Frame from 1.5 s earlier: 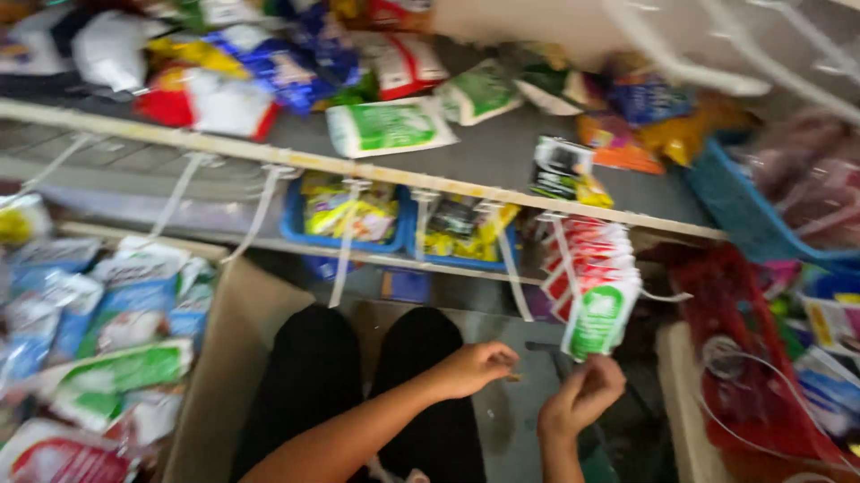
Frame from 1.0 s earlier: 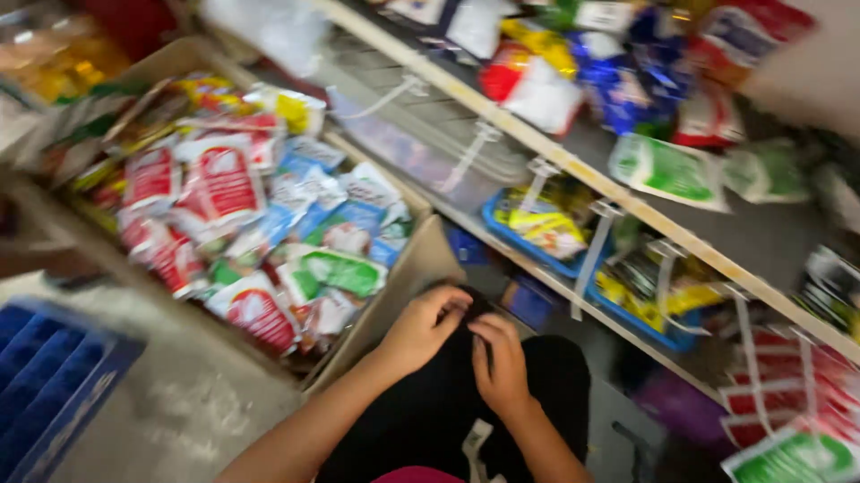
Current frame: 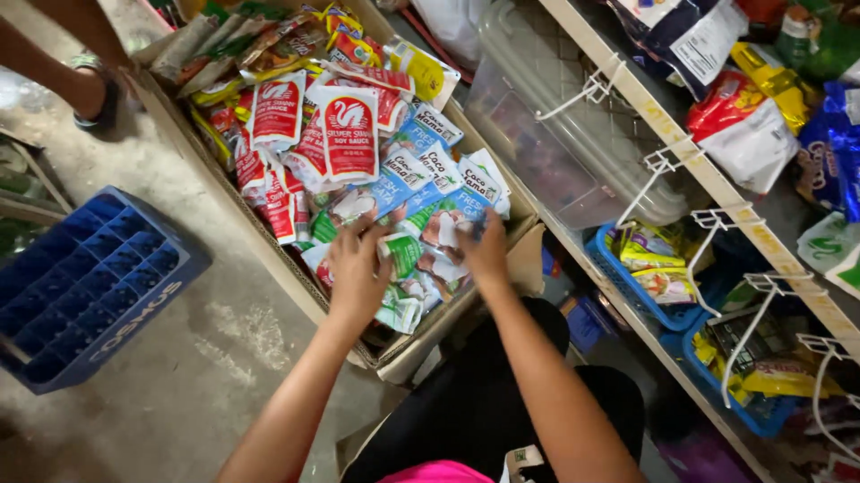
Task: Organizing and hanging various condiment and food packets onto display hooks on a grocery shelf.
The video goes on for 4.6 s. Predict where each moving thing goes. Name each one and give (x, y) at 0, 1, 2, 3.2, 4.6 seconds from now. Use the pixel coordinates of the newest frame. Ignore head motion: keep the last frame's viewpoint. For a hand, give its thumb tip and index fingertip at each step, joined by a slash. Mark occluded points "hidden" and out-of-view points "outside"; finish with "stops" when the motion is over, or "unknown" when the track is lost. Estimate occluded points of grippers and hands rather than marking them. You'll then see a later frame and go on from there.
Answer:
green Silver Swan vinegar pouch: (400, 260) (368, 297) stops
blue Coco Mama packet: (457, 215) (435, 274) (433, 282) stops
green Silver Swan vinegar pouch: hidden hidden hidden (619, 427) outside
left hand: (388, 258)/(383, 228) (367, 225)/(359, 197) (444, 299)/(446, 278) (593, 401)/(606, 398) outside
right hand: (457, 233)/(477, 211) (446, 244)/(464, 233) (499, 234)/(497, 232) (696, 441)/(678, 427) outside

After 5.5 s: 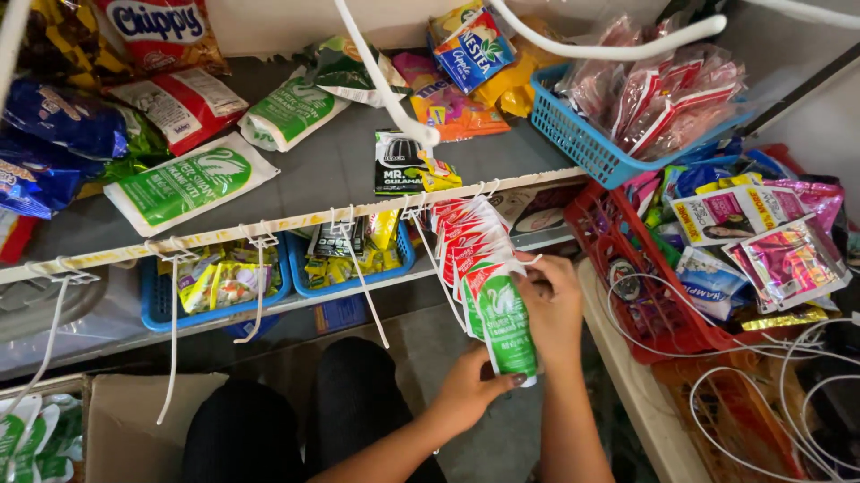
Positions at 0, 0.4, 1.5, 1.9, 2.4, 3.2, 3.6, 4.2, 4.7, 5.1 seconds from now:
green Silver Swan vinegar pouch: (505, 322) (489, 301) hidden hidden hidden hidden hidden hidden (463, 308) (463, 308)
left hand: (520, 379)/(515, 361) (489, 348)/(472, 320) outside outside outside outside outside outside outside outside/(292, 459)
right hand: (515, 277)/(521, 257) (505, 267)/(520, 241) (12, 474)/outside (43, 417)/(27, 401) (70, 395)/(70, 383) outside outside outside outside outside/(344, 369)

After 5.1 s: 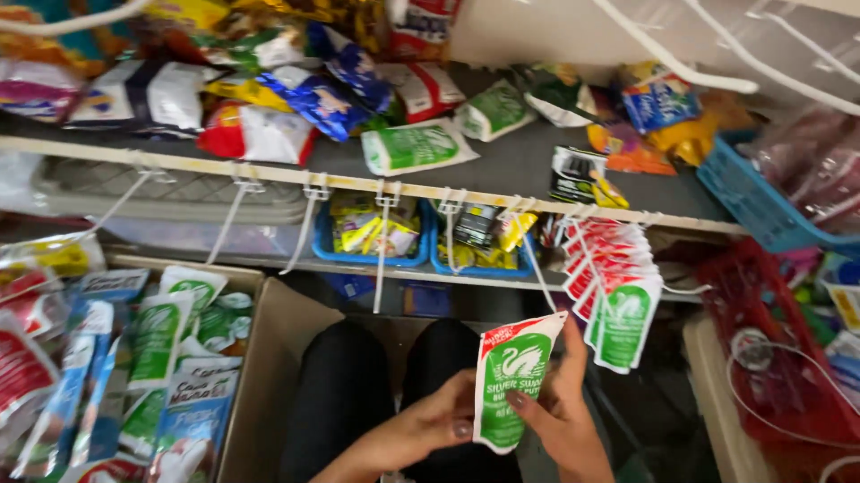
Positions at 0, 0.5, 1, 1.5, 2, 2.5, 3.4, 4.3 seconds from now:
green Silver Swan vinegar pouch: (513, 382) (648, 385) (687, 348) (685, 341) (650, 341) (631, 319) (614, 308) (614, 308)
left hand: (467, 425)/(495, 378) (622, 442)/(617, 369) (683, 419)/(665, 329) (678, 408)/(661, 323) (651, 397)/(630, 321) (628, 379)/(617, 313) (352, 351)/(359, 334) (198, 343)/(201, 336)
right hand: (510, 400)/(556, 318) (641, 393)/(723, 343) (695, 343)/(736, 291) (690, 337)/(723, 285) (656, 333)/(684, 292) (639, 314)/(672, 277) (363, 418)/(332, 406) (235, 335)/(238, 317)

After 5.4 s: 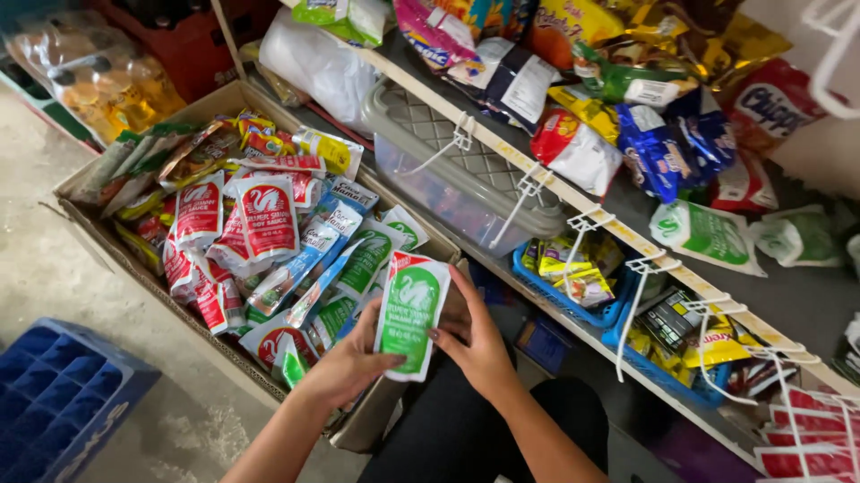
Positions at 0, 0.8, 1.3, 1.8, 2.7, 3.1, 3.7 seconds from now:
green Silver Swan vinegar pouch: (410, 315) (639, 469) outside outside outside outside outside
left hand: (403, 363)/(402, 297) outside/(622, 423) outside outside outside outside outside
right hand: (432, 334)/(452, 274) outside/(720, 441) outside outside outside outside outside

